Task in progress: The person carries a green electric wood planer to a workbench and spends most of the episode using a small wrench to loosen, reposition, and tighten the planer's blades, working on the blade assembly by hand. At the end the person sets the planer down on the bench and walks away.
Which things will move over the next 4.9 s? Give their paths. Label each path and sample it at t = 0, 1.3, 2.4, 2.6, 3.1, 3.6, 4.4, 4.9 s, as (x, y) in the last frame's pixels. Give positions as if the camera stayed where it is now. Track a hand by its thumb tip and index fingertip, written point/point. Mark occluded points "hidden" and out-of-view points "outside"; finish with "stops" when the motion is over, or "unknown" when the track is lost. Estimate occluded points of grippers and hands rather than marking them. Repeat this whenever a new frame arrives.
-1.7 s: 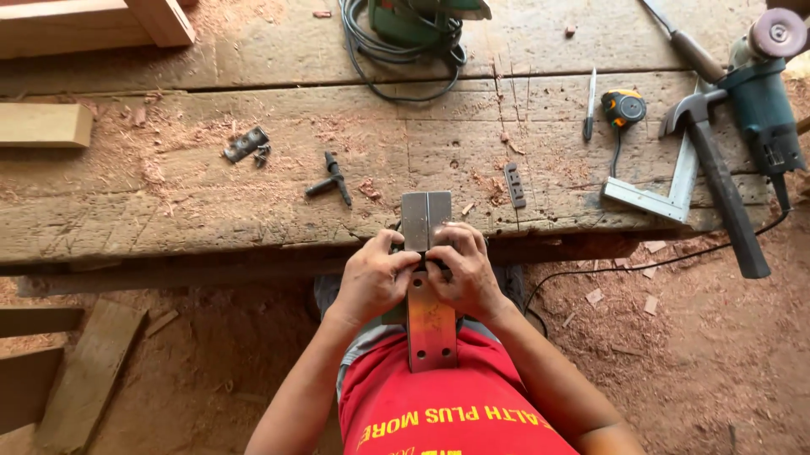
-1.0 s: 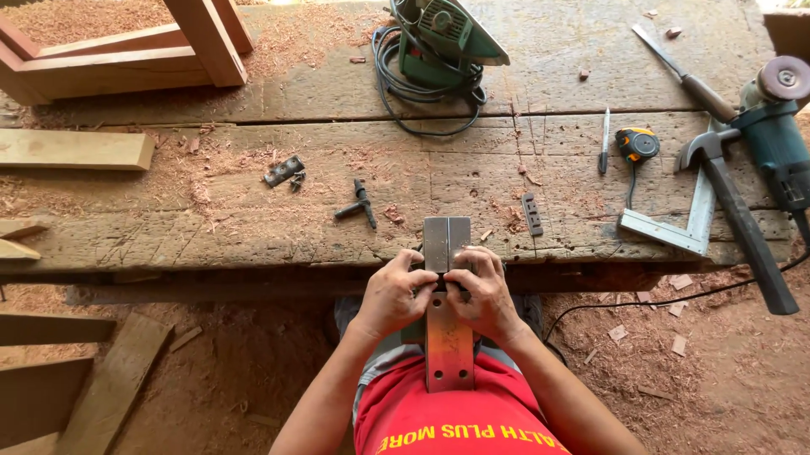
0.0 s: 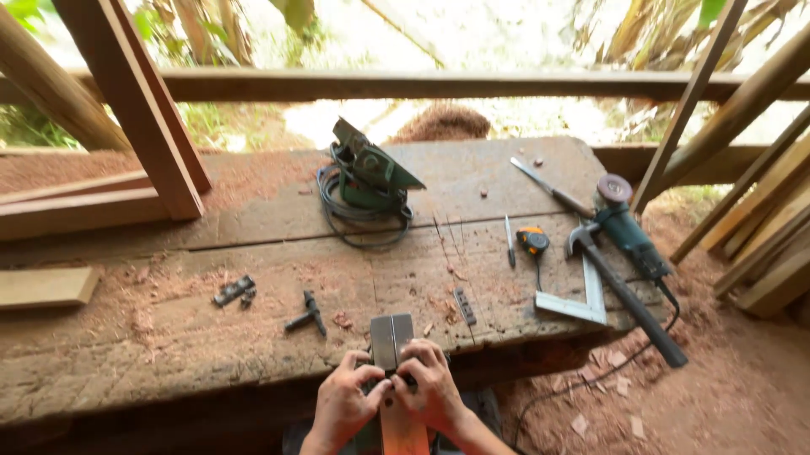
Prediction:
green electric wood planer: (397, 389) (394, 381) (390, 359) (390, 361) (391, 365) (391, 367) (394, 391) (394, 392)
right hand: (396, 380)/(403, 373) (406, 379)/(417, 372) (410, 382)/(414, 369) (408, 380)/(420, 372) (411, 380)/(413, 370) (408, 377)/(419, 372) (406, 380)/(411, 368) (407, 379)/(407, 369)

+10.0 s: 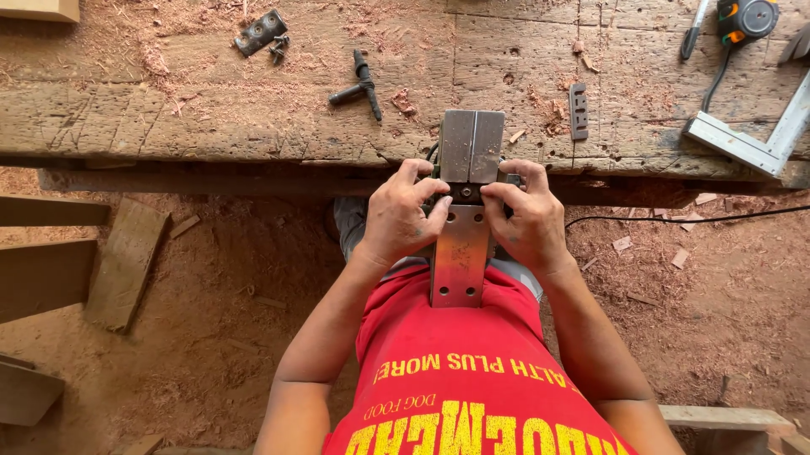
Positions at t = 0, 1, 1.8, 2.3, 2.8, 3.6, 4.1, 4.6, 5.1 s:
right hand: (486, 197)/(488, 189) (485, 196)/(489, 187) (486, 197)/(491, 190) (484, 196)/(491, 191) (486, 197)/(490, 190) (486, 197)/(489, 188) (464, 198)/(465, 188) (468, 200)/(473, 189) (466, 197)/(474, 190)

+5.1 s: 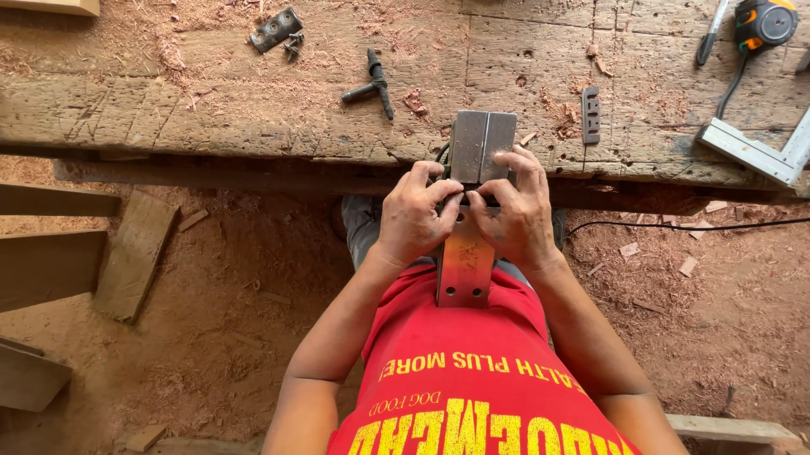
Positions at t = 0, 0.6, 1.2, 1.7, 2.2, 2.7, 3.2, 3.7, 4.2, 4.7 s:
right hand: (475, 198)/(483, 191) (475, 198)/(484, 190) (477, 199)/(484, 188) (475, 198)/(484, 188) (477, 200)/(481, 188) (481, 197)/(487, 186) (494, 197)/(499, 191) stops

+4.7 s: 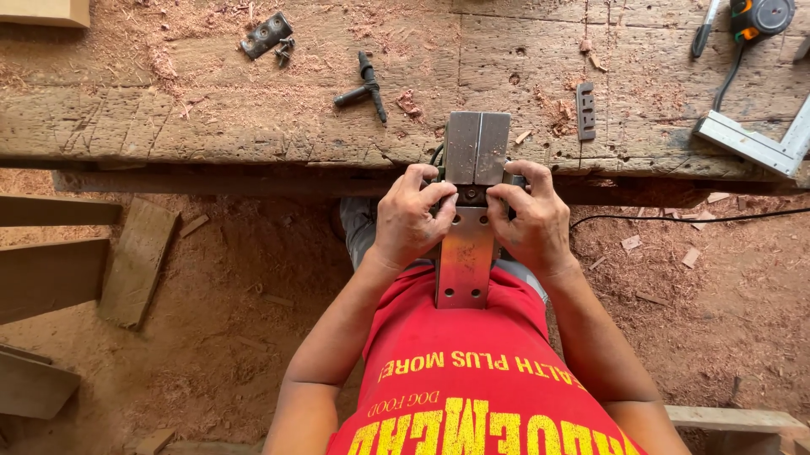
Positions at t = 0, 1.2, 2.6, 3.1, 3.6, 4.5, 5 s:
green electric wood planer: (470, 210) (468, 210) (469, 207) (467, 110) (504, 119) (482, 101) (470, 95)
left hand: (453, 199)/(451, 190) (452, 201)/(451, 190) (446, 193)/(444, 172) (459, 97)/(442, 83) (510, 117)/(487, 88) (421, 30)/(422, 9) (422, 45)/(444, 25)
right hand: (491, 198)/(495, 191) (491, 198)/(495, 191) (474, 263)/(516, 188) (483, 155)/(510, 97) (473, 218)/(530, 139) (460, 196)/(524, 108) (504, 185)/(521, 80)

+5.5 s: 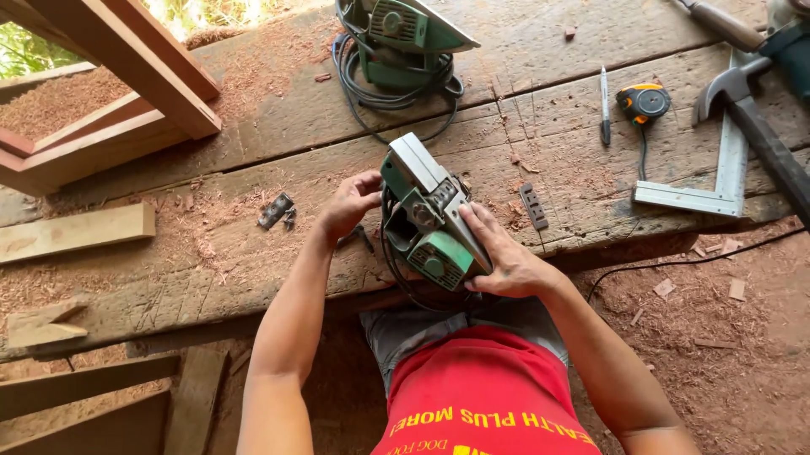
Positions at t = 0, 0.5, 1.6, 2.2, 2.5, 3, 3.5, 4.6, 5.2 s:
green electric wood planer: (430, 221) (427, 220) (428, 218) (430, 223) (429, 218) (441, 212) (438, 220) (443, 218) (447, 217)
metal try square: (723, 191) (723, 191) (723, 191) (723, 191) (723, 191) (723, 191) (723, 191) (694, 213) (670, 206)
left hand: (391, 196)/(395, 183) (394, 199)/(381, 178) (384, 199)/(391, 179) (386, 198)/(391, 181) (391, 197)/(385, 180) (402, 188)/(411, 176) (400, 186)/(400, 181) (447, 235)/(432, 213) (454, 235)/(430, 206)
right hand: (472, 285)/(466, 204) (473, 283)/(462, 201) (472, 282)/(462, 201) (474, 283)/(461, 203) (472, 284)/(461, 206) (472, 277)/(474, 197) (464, 280)/(470, 195) (646, 240)/(671, 220) (626, 231)/(651, 213)

